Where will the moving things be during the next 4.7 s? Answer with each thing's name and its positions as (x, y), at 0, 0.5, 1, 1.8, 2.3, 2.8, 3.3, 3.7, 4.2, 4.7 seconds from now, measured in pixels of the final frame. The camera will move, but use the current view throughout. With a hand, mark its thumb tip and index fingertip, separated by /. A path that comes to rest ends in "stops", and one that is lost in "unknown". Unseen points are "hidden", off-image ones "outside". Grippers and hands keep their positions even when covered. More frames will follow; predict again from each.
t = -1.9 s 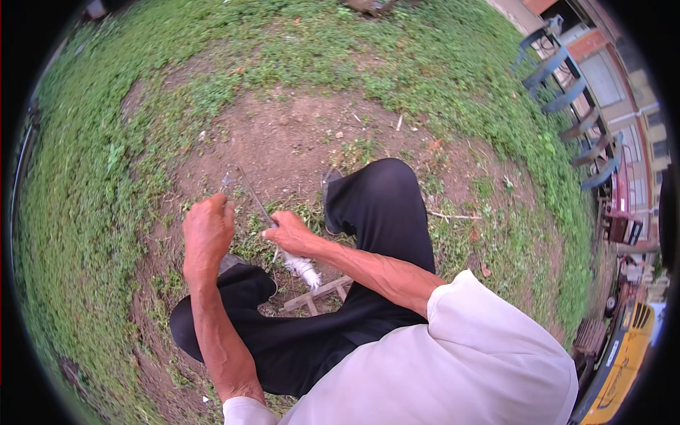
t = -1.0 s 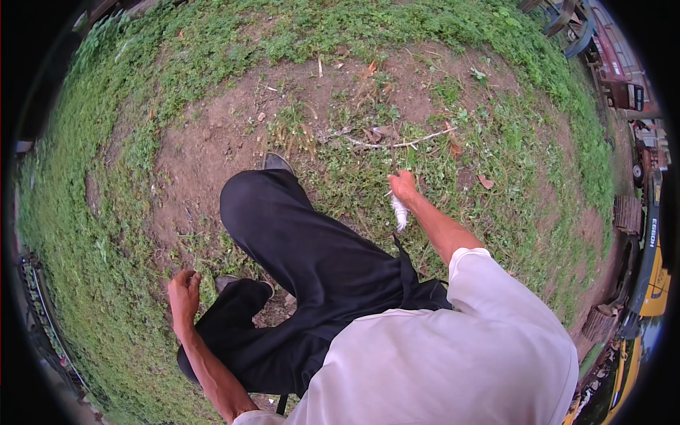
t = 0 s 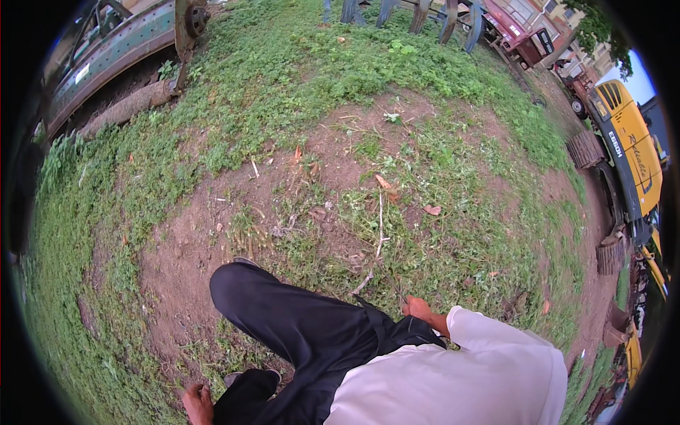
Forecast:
small hand hoe with white-wrapped handle: (405, 301) (368, 258) (354, 241) (268, 261) (270, 257) (264, 260) (262, 253) (265, 254) (271, 252) (184, 321)
long curved pale stick: (379, 244) (362, 227) (362, 227) (362, 227) (362, 227) (362, 227) (362, 227) (362, 227) (362, 227) hidden
left hand: (204, 389)/(201, 389) (203, 389)/(201, 389) (203, 387)/(200, 387) (205, 363)/(195, 360) (203, 350)/(195, 348) (206, 352)/(198, 352) (215, 357)/(208, 356) (218, 366)/(214, 370) (220, 375)/(218, 379) (184, 345)/(198, 341)
right hand: (403, 305)/(408, 303) (365, 259)/(365, 263) (346, 248)/(350, 253) (280, 279)/(292, 269) (281, 274)/(294, 267) (277, 279)/(289, 270) (283, 275)/(290, 264) (281, 269)/(284, 255) (277, 265)/(277, 253) (199, 326)/(203, 321)

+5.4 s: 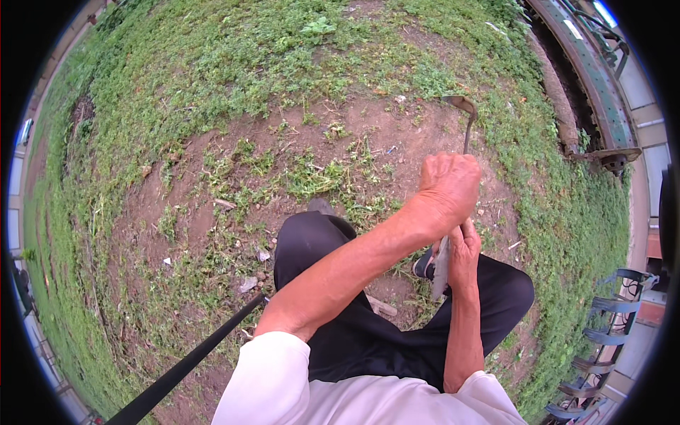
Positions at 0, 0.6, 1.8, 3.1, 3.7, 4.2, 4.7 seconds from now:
small hand hoe with white-wrapped handle: (459, 191) (390, 156) (370, 166) (362, 134) (345, 177) (338, 117) (332, 157)
left hand: (471, 177)/(462, 179) (462, 216)/(460, 208) (432, 180)/(432, 171) (431, 150)/(427, 139) (429, 153)/(424, 139) (418, 141)/(414, 129) (417, 140)/(413, 128)
right hand: (453, 220)/(447, 213) (390, 161)/(391, 157) (372, 173)/(374, 169) (363, 139)/(366, 138) (346, 184)/(350, 175) (334, 124)/(339, 126) (331, 163)/(335, 157)

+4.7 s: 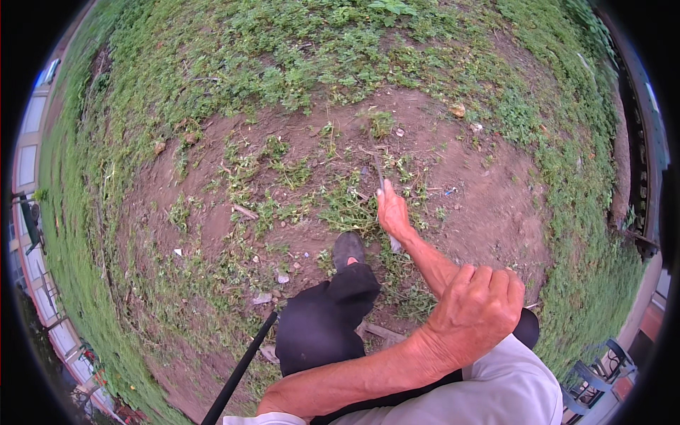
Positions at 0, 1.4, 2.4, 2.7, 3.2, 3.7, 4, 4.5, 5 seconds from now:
small hand hoe with white-wrapped handle: (382, 183) (382, 189) (355, 172) (376, 189) (352, 153) (421, 217) (425, 277) (472, 222) (443, 231)
left hand: (501, 297)/(505, 276) (502, 296)/(502, 280) (487, 282)/(489, 257) (496, 290)/(499, 267) (490, 293)/(494, 271) (509, 332)/(509, 325) (520, 369)/(518, 365) (519, 363)/(520, 362) (518, 353)/(520, 351)
right hand: (380, 192)/(386, 183) (382, 197)/(386, 188) (356, 180)/(362, 175) (376, 197)/(380, 184) (353, 159)/(359, 154) (419, 228)/(424, 217) (421, 287)/(429, 276) (467, 224)/(467, 224) (440, 238)/(441, 238)

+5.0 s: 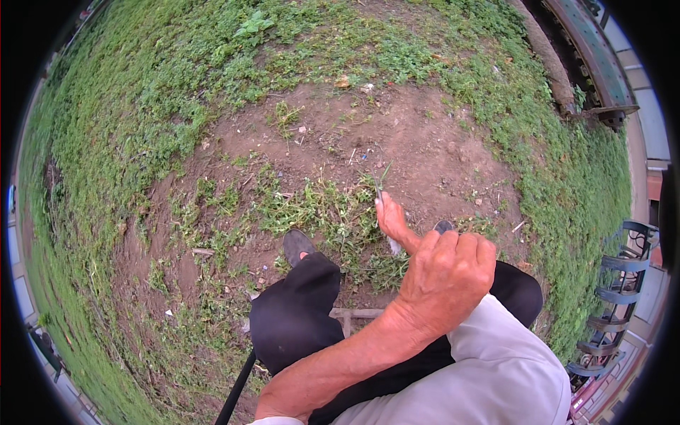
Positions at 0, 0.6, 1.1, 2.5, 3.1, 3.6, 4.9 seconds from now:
small hand hoe with white-wrapped handle: (380, 193) (420, 185) (378, 249) (404, 242) (451, 165) (418, 206) (464, 153)
left hand: (474, 262)/(473, 257) (485, 269)/(485, 266) (490, 272)/(486, 274) (483, 278)/(483, 276) (483, 273)/(477, 272) (476, 274)/(475, 271) (470, 278)/(470, 263)
right hand: (380, 201)/(383, 200) (416, 188)/(419, 192) (379, 263)/(381, 265) (404, 241)/(406, 244) (446, 166)/(448, 171) (414, 208)/(417, 210) (461, 152)/(460, 159)

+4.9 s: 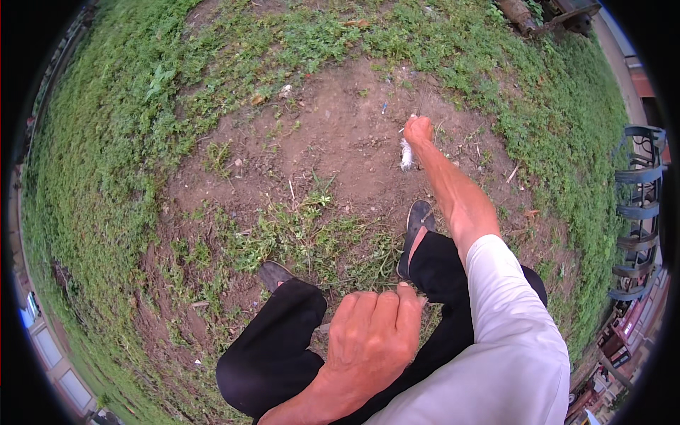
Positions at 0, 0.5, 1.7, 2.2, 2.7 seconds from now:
small hand hoe with white-wrapped handle: (414, 117) (408, 168) (386, 216) (353, 274) (345, 249)
left hand: (414, 307)/(404, 292) (417, 303)/(407, 293) (427, 303)/(419, 302) (436, 323)/(431, 317) (426, 308)/(422, 309)
right hand: (411, 117)/(414, 125) (402, 173)/(405, 176) (381, 221)/(387, 221) (352, 285)/(359, 277) (346, 258)/(354, 256)

